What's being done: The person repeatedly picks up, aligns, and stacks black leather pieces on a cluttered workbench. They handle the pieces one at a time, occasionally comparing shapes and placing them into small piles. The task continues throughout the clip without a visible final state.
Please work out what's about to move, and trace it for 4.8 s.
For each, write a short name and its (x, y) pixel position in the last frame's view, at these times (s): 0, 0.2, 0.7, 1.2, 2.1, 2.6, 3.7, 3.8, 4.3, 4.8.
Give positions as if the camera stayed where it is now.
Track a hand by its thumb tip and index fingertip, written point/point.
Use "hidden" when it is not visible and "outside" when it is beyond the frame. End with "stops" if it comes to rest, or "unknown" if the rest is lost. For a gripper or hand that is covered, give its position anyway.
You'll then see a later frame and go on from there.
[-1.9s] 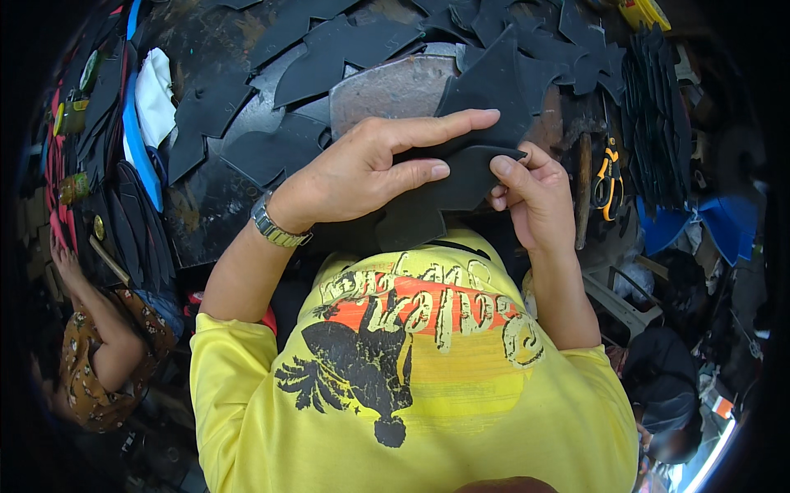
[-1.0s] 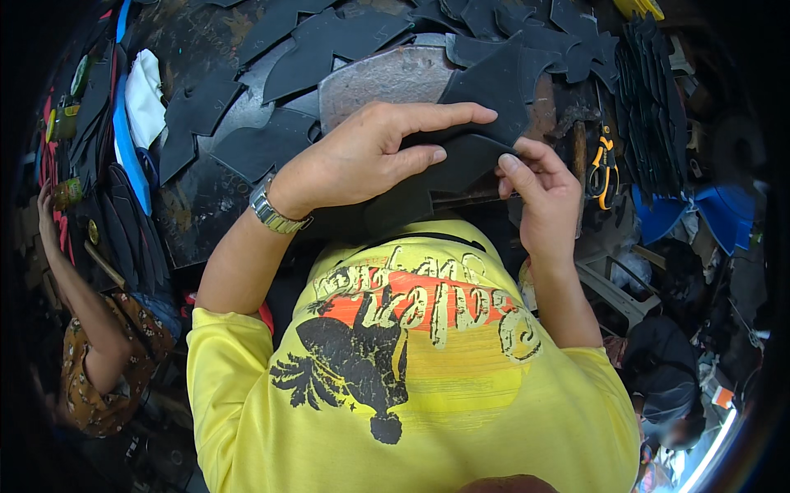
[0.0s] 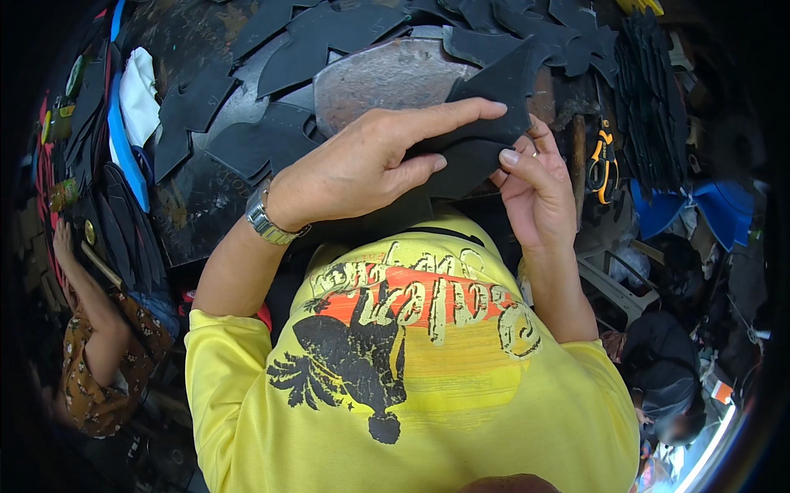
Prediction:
wooden-handled hammer: (578, 160) (578, 150) (579, 133) (563, 155) (597, 72) (494, 100) (436, 169) (494, 123) (543, 97) (521, 99)
long joined black leather upper: (467, 158) (490, 149) (424, 128) (417, 130) (419, 140) (400, 142) (420, 125) (410, 136) (421, 129) (432, 129)
left hand: (447, 166)/(503, 109) (465, 141)/(522, 88) (467, 165)/(500, 130) (438, 206)/(468, 168) (386, 200)/(401, 162) (345, 170)/(359, 147) (348, 147)/(361, 128) (349, 148)/(362, 129) (406, 156)/(399, 125) (418, 147)/(417, 104)
right hand: (508, 152)/(520, 115) (525, 151)/(547, 103) (579, 166)/(592, 116) (571, 178)/(576, 150) (578, 125)/(583, 80) (513, 138)/(525, 94) (461, 200)/(454, 161) (484, 177)/(484, 139) (534, 140)/(535, 99) (540, 151)/(554, 105)

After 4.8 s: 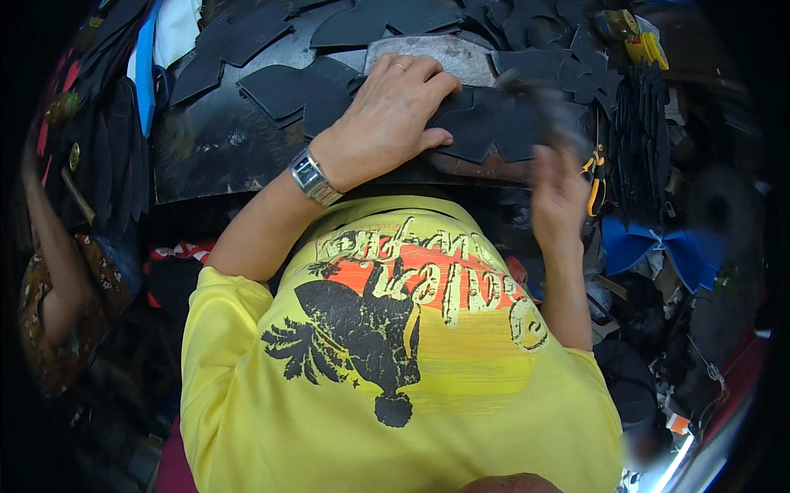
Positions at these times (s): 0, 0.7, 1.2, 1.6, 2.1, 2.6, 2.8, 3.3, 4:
wooden-handled hammer: (543, 108) (553, 149) (568, 148) (576, 158) stops
long joined black leather upper: (459, 118) (459, 112) (454, 102) (539, 117) (647, 143) hidden hidden hidden hidden
curved black leather side piece: (533, 64) (533, 64) (533, 64) (533, 64) (533, 64) (517, 54) (509, 59) (481, 85) (482, 92)
left hand: (442, 132)/(452, 93) (412, 130)/(428, 97) (367, 108)/(386, 98) (429, 159)/(474, 137) (379, 154)/(391, 140) (377, 117)/(388, 100) (330, 85)/(336, 67) (232, 30)/(231, 14) outside
right hand: (552, 152)/(567, 119) (548, 177)/(559, 157) (567, 165)/(586, 148) (598, 162)/(602, 144) (664, 145)/(676, 142) (516, 79)/(520, 39) (514, 81)/(514, 40) (486, 109)/(491, 69) (492, 117)/(484, 76)

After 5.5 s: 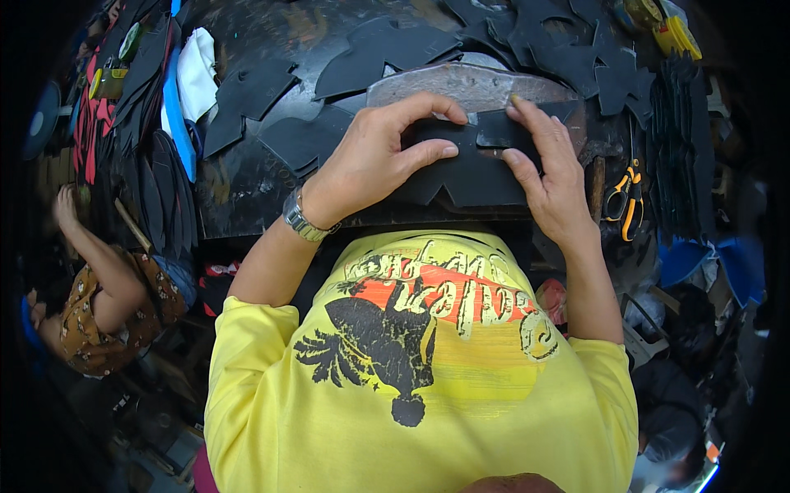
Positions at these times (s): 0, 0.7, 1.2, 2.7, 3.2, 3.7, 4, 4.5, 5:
curved black leather side piece: (518, 127) (519, 119) (525, 116) (521, 119) (524, 107) (513, 108) (512, 110) (514, 98) (526, 105)
wing-shaped black leather piece: (454, 173) (460, 165) (464, 159) (467, 164) (465, 179) (461, 189) (459, 193) (462, 187) (465, 190)
left hand: (448, 150)/(453, 121) (454, 148)/(457, 126) (450, 143)/(458, 121) (449, 146)/(469, 120) (479, 154)/(523, 123) (470, 166)/(512, 125) (471, 166)/(514, 135) (477, 156)/(522, 114) (478, 160)/(527, 124)
right hand: (509, 151)/(522, 99) (507, 147)/(506, 106) (505, 144)/(506, 107) (503, 147)/(500, 104) (511, 166)/(523, 110) (509, 173)/(539, 123) (501, 170)/(533, 109) (514, 175)/(565, 121) (518, 166)/(523, 153)

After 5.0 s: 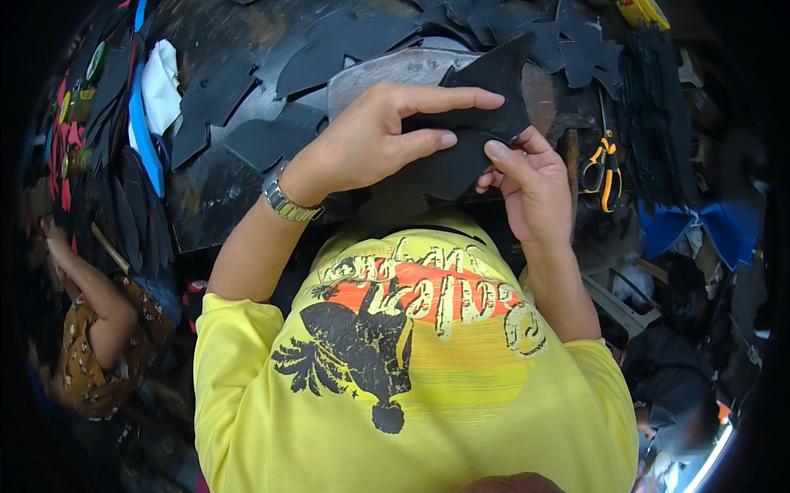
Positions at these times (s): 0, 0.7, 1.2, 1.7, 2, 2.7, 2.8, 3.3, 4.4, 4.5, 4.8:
wooden-handled hammer: (571, 166) (586, 143) (604, 148) (488, 132) (487, 113) (584, 166) stops
curved black leather side piece: (494, 84) (504, 104) (491, 112) (498, 104) (500, 102) (510, 123) stops
wing-shaped black leather piece: (438, 175) (452, 152) (430, 138) (422, 142) (429, 142) (450, 125) stops
wing-shaped black leather piece with green backing: hidden hidden hidden hidden hidden (587, 54) (586, 50) (583, 23) (573, 29) stops
left hand: (449, 142)/(496, 102) (452, 155)/(474, 127) (420, 201)/(434, 166) (406, 200)/(430, 169) (402, 195)/(428, 168) (381, 166)/(403, 152) (385, 166)/(403, 153) (392, 164)/(404, 154) (396, 173)/(409, 160) stops
right hand: (491, 145)/(495, 132) (582, 173)/(600, 133) (563, 181)/(572, 148) (496, 163)/(501, 127) (498, 150)/(500, 124) (598, 112)/(615, 88) (595, 95)/(607, 68) (616, 49)/(618, 42) (570, 49)/(592, 24) (574, 47)/(597, 21) (593, 41)/(613, 9)

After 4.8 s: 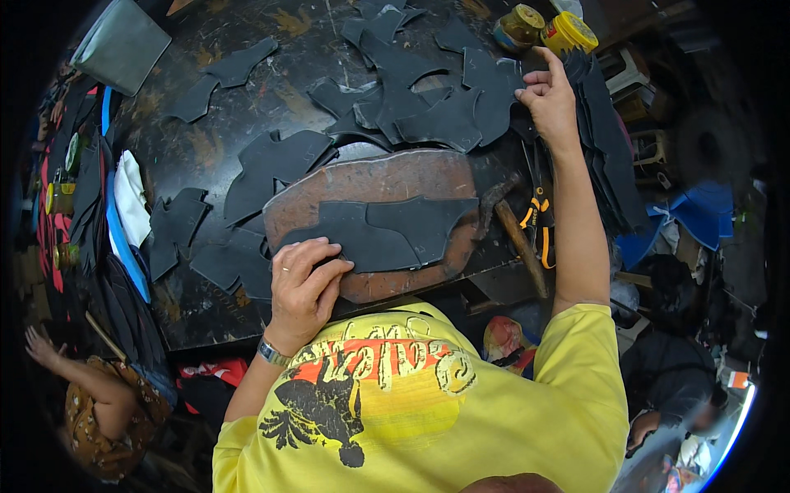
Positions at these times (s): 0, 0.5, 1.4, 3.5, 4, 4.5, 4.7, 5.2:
wing-shaped black leather piece with green backing: (494, 89) (503, 88) (507, 85) (410, 36) (487, 89) (489, 93) stops
curved black leather side piece: hidden hidden (522, 110) (494, 115) (543, 76) (455, 12) (345, 34) outside
left hand: (337, 275)/(344, 265) (338, 275)/(345, 265) (490, 85)/(488, 61) (389, 35)/(410, 35) (470, 83)/(476, 58) (483, 112)/(504, 85) (472, 121)/(504, 86) (474, 127)/(510, 98)
right hand: (516, 92)/(533, 49) (531, 72)/(547, 43) (526, 91)/(537, 68) (503, 110)/(506, 70) (540, 84)/(557, 57) (486, 7)/outside (357, 21)/outside outside

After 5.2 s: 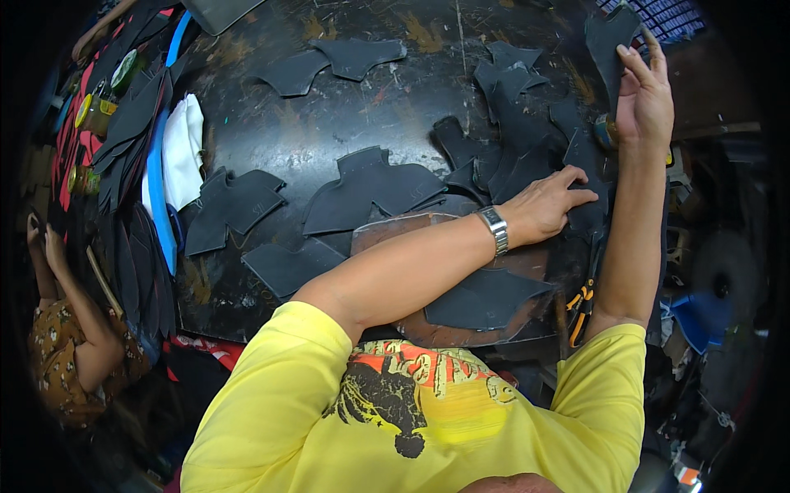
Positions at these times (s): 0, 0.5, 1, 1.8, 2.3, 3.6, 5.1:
wing-shaped black leather piece with green backing: (586, 191) (586, 187) (589, 184) (583, 182) (617, 193) (626, 239) (597, 216)
curved black leather side piece: (611, 43) (560, 57) (586, 42) (531, 78) stops
curved black leather piece with green backing: hidden hidden hidden hidden (586, 198) (580, 207) (568, 225)
left hand: (556, 210)/(594, 196) (553, 211)/(591, 201) (554, 208)/(593, 196) (558, 197)/(568, 136) (559, 196)/(574, 159) (568, 185)/(578, 165) (579, 178)/(583, 178)
right hand: (624, 49)/(635, 30) (567, 57)/(577, 30) (583, 67)/(602, 41) (603, 188)/(627, 161) (637, 196)/(646, 171) (657, 231)/(656, 194) (618, 215)/(625, 175)

